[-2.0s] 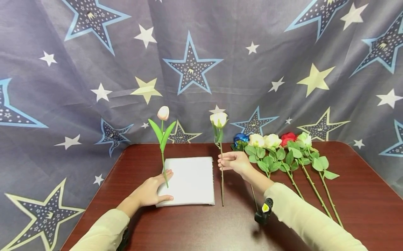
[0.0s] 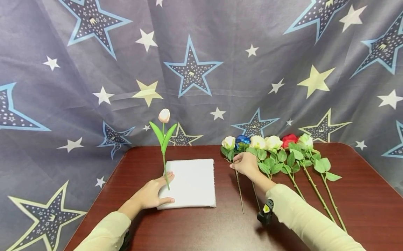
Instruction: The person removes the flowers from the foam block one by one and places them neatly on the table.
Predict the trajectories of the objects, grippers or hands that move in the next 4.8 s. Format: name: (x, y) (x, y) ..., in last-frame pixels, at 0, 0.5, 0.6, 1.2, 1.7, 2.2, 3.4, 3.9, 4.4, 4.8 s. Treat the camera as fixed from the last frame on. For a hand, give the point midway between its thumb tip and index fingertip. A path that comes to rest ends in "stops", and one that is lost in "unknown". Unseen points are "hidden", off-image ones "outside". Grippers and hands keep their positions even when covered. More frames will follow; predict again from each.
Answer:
pale pink tulip with green leaves: (164, 150) (164, 150) (164, 150) (164, 150) (164, 150) (170, 155) (181, 156) (187, 156) stops
right hand: (228, 163) (206, 161) (201, 161) (174, 165) (162, 166) (163, 172) (171, 169) (175, 168) stops

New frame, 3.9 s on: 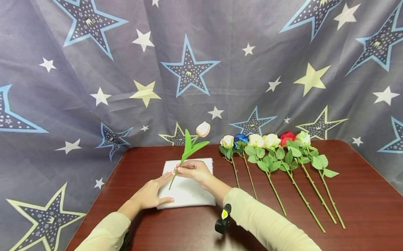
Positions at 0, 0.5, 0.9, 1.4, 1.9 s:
pale pink tulip with green leaves: (186, 155) (186, 156) (186, 156) (195, 151) (219, 142)
right hand: (174, 168) (174, 168) (174, 167) (182, 162) (205, 155)

